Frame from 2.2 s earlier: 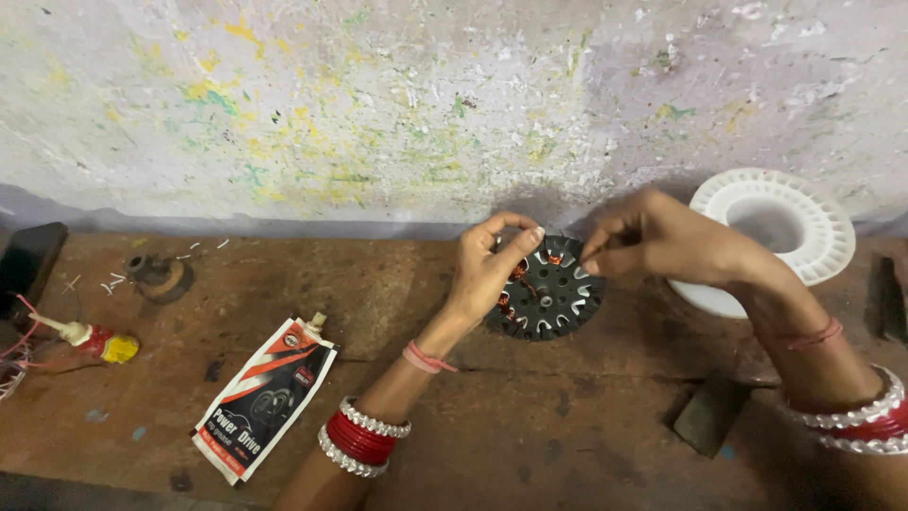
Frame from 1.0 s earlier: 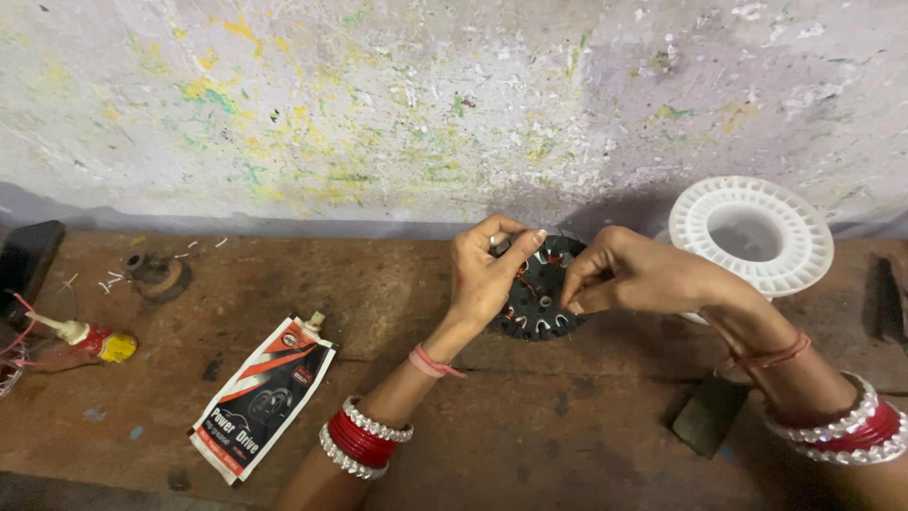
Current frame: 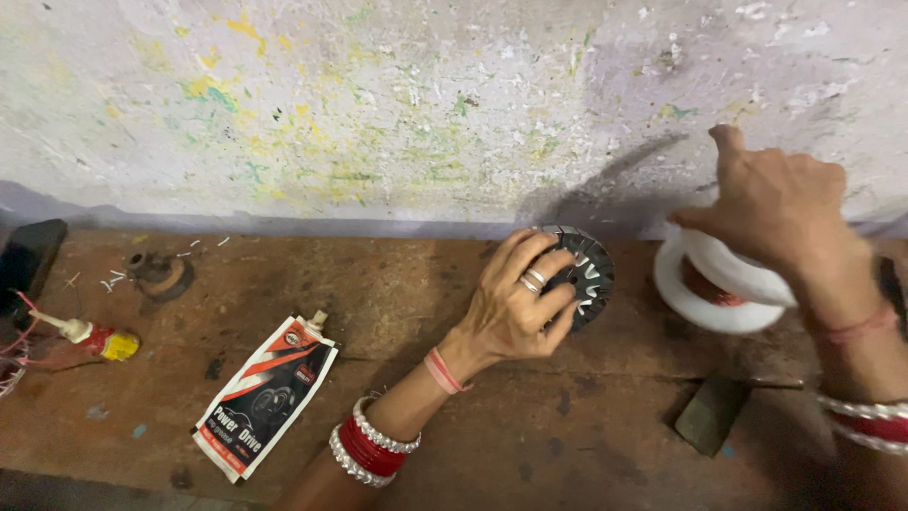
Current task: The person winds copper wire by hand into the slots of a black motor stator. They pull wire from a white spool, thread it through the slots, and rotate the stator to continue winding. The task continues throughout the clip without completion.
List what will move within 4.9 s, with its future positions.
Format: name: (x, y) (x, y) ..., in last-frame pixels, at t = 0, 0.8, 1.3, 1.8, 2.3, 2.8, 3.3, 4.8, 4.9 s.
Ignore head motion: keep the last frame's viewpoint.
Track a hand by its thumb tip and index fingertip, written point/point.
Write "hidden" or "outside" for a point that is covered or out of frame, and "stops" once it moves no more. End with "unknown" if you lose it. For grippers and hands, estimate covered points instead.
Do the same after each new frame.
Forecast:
white spool of copper wire: (732, 264) (785, 233) (807, 226) stops
left hand: (577, 304)/(568, 289) (570, 291)/(558, 285) (563, 283)/(555, 271) (565, 271)/(560, 260) (568, 277)/(550, 276) (561, 262)/(532, 213) (558, 266)/(548, 213) (554, 250)/(553, 232) (554, 251)/(553, 234)
right hand: (669, 225)/(727, 145) (734, 235)/(771, 170) (605, 266)/(594, 260) (570, 216)/(576, 211) (562, 228)/(563, 227) (554, 251)/(556, 250) (554, 249)/(577, 248) (601, 216)/(601, 219) (600, 222)/(596, 225)

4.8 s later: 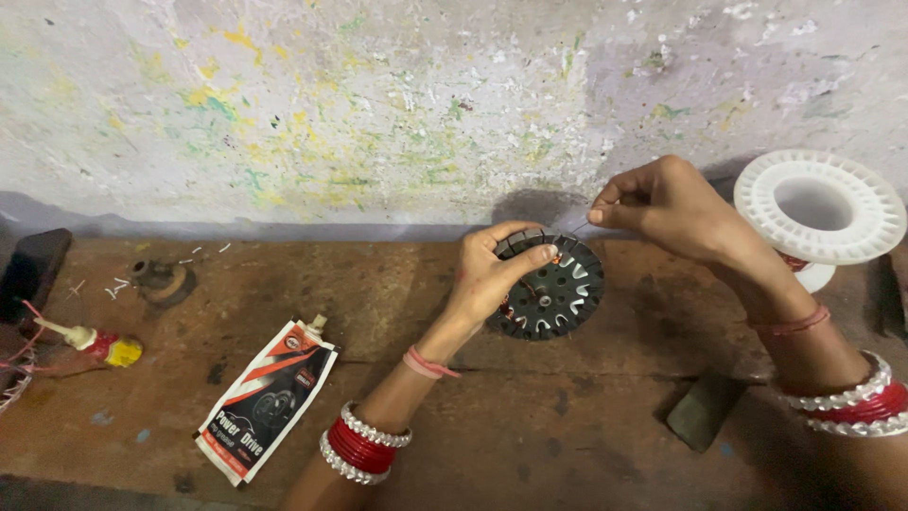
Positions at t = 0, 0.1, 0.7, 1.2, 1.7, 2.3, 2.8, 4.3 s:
left hand: (549, 253)/(548, 236) (549, 254)/(548, 237) (551, 261)/(536, 221) (548, 261)/(539, 232) (550, 261)/(520, 217) (569, 301)/(559, 274) (557, 273)/(546, 266) (549, 268)/(534, 213)
right hand: (596, 219)/(595, 222) (594, 225)/(591, 228) (603, 285)/(586, 272) (585, 303)/(569, 296) (584, 310)/(566, 304) (586, 287)/(573, 280) (587, 209)/(591, 209) (552, 252)/(549, 252)

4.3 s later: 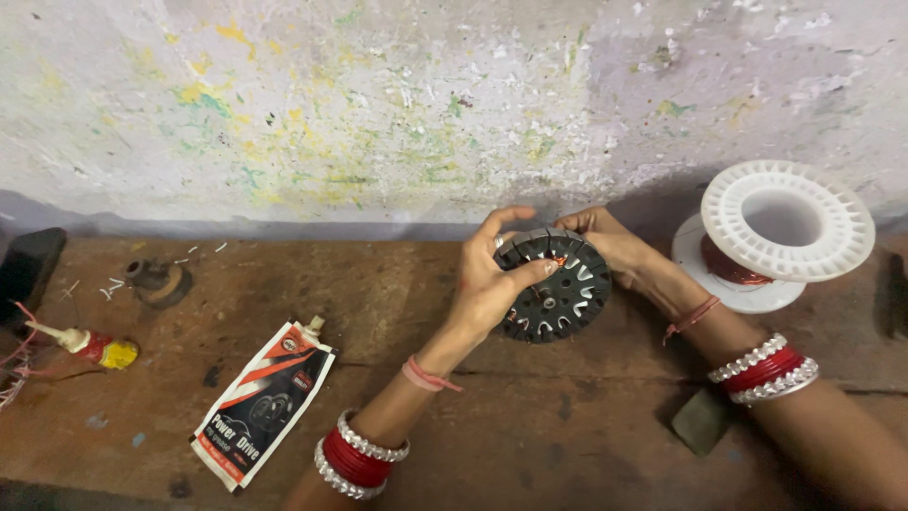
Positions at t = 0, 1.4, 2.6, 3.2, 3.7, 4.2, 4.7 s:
white spool of copper wire: (769, 236) (769, 236) (769, 236) (769, 236) (732, 252) (745, 226) (750, 221)
left hand: (552, 267)/(536, 211) (548, 264)/(540, 233) (549, 261)/(532, 240) (563, 298)/(570, 277) (576, 302)/(573, 285) (571, 300)/(572, 285) (566, 290)/(565, 270)
right hand: (554, 250)/(551, 251) (611, 240)/(597, 234) (586, 311)/(568, 302) (593, 292)/(578, 285) (665, 231)/(702, 141) (710, 238)/(700, 147) (612, 301)/(580, 260)

